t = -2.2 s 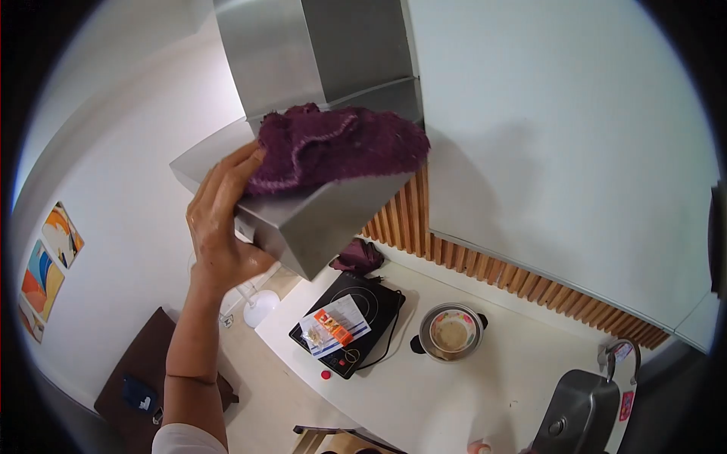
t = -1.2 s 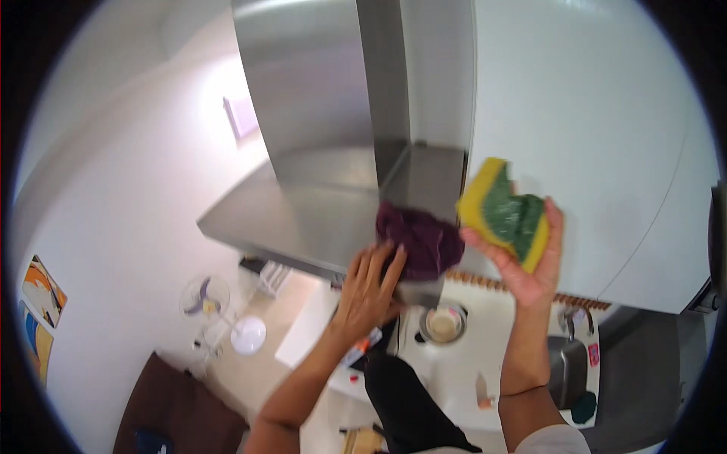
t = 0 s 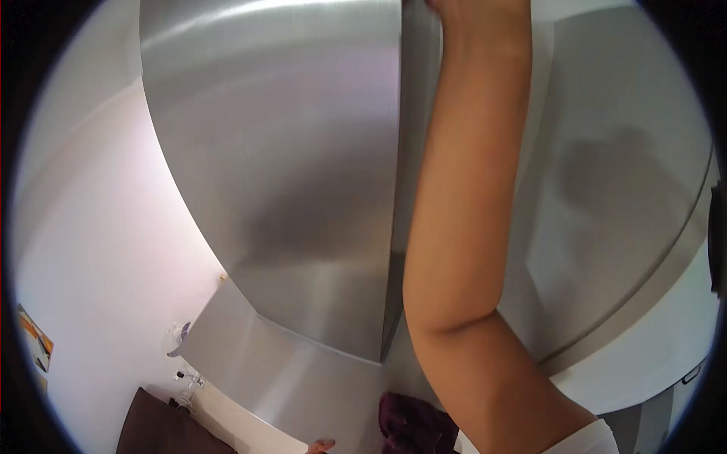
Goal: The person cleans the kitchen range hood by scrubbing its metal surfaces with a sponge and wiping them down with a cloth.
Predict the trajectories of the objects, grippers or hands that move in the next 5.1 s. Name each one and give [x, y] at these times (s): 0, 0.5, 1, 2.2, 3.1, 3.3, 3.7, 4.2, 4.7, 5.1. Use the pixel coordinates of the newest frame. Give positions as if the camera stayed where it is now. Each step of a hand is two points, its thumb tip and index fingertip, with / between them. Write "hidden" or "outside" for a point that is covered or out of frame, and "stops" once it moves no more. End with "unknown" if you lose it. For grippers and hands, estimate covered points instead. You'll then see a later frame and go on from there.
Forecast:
yellow and green sponge: hidden hidden hidden outside hidden hidden hidden hidden hidden [141, 15]

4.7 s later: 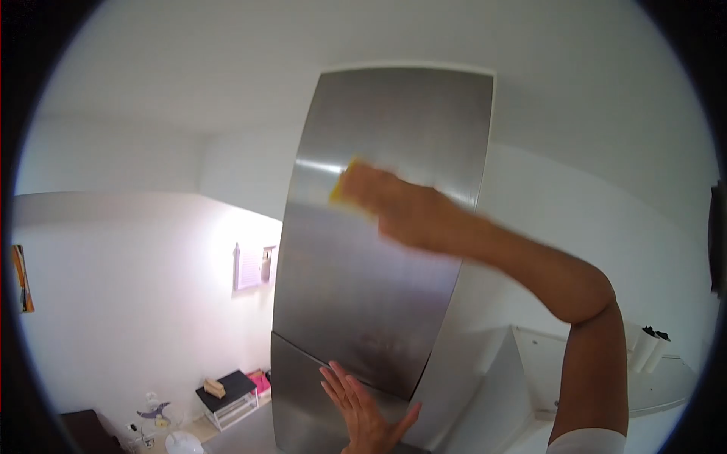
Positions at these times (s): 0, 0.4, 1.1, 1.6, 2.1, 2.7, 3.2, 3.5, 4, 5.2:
yellow and green sponge: [350, 185] [324, 286] [287, 198] [295, 303] [288, 221] [310, 247] [294, 254] [296, 249] [287, 298] [471, 79]
left hand: [416, 399]/[354, 371] [414, 400]/[363, 364] [380, 405]/[340, 383] [297, 337]/[277, 307] [304, 243]/[296, 223] [313, 267]/[312, 257] [298, 266]/[297, 261] [301, 264]/[299, 256] [301, 317]/[302, 313] [478, 97]/[486, 88]
right hand: [384, 214]/[351, 191] [350, 287]/[316, 279] [318, 221]/[287, 203] [324, 330]/[305, 313] [468, 391]/[458, 389] [499, 399]/[490, 390] [495, 405]/[486, 395] [487, 407]/[478, 397] [488, 407]/[478, 398] [487, 320]/[482, 305]

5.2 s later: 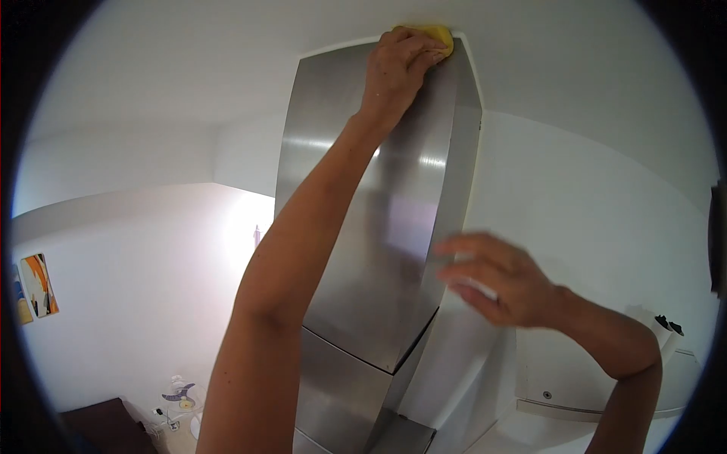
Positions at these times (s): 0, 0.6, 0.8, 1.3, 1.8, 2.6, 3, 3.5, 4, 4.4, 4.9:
yellow and green sponge: [427, 40] [326, 133] [326, 312] [341, 394] [292, 413] [281, 371] [282, 408] [334, 409] [349, 411] [304, 428] [336, 431]
left hand: [438, 57]/[445, 47] [364, 145]/[345, 120] [352, 310]/[330, 284] [362, 394]/[337, 376] [296, 405]/[284, 401] [295, 373]/[273, 363] [284, 400]/[273, 397] [344, 412]/[320, 400] [355, 416]/[330, 406] [308, 424]/[298, 422] [349, 432]/[337, 421]
right hand: [453, 294]/[445, 277] [439, 174]/[448, 119] [438, 167]/[442, 122] [433, 176]/[441, 131] [368, 403]/[328, 385] [377, 407]/[334, 378] [382, 406]/[337, 378] [391, 385]/[348, 369] stops

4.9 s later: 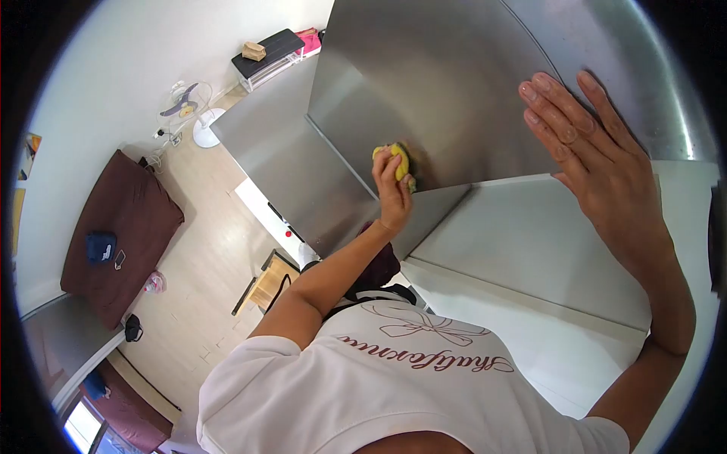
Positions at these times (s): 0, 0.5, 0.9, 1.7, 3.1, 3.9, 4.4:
yellow and green sponge: [396, 163] [407, 167] [430, 155] outside outside outside outside
left hand: [413, 170]/[406, 149] [417, 170]/[426, 166] [446, 170]/[457, 161] outside outside outside outside
right hand: [564, 169]/[530, 110] [567, 161]/[532, 108] [564, 167]/[531, 112] [567, 165]/[525, 119] [544, 146]/[506, 109] unknown

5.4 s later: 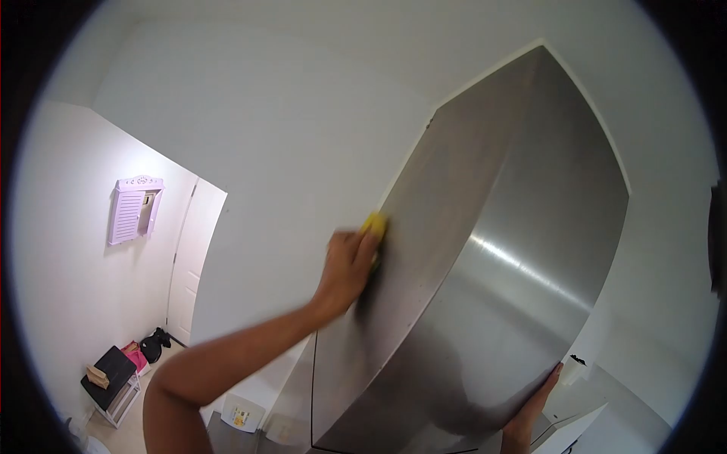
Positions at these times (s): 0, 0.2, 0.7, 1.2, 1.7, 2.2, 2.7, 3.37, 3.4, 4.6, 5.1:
yellow and green sponge: [374, 230] [431, 127] [493, 79] [333, 329] [319, 326] [389, 321] [394, 305] [338, 383] [339, 380] [291, 387] [298, 351]
left hand: [376, 233]/[371, 244] [433, 124]/[430, 138] [503, 114]/[493, 113] [337, 341]/[341, 323] [324, 318]/[330, 324] [400, 382]/[382, 332] [402, 362]/[383, 312] [317, 384]/[337, 369] [322, 378]/[342, 364] [286, 409]/[287, 392] [297, 369]/[299, 354]

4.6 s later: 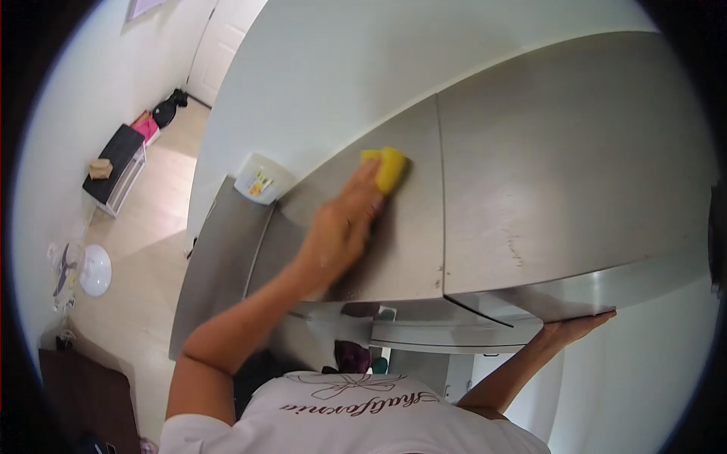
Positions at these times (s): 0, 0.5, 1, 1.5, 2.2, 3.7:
yellow and green sponge: [385, 170] [426, 122] [298, 206] [342, 223] [448, 262] [470, 183]
left hand: [367, 202]/[374, 175] [415, 148]/[419, 126] [298, 221]/[299, 205] [331, 249]/[334, 221] [416, 300]/[444, 278] [430, 229]/[445, 199]

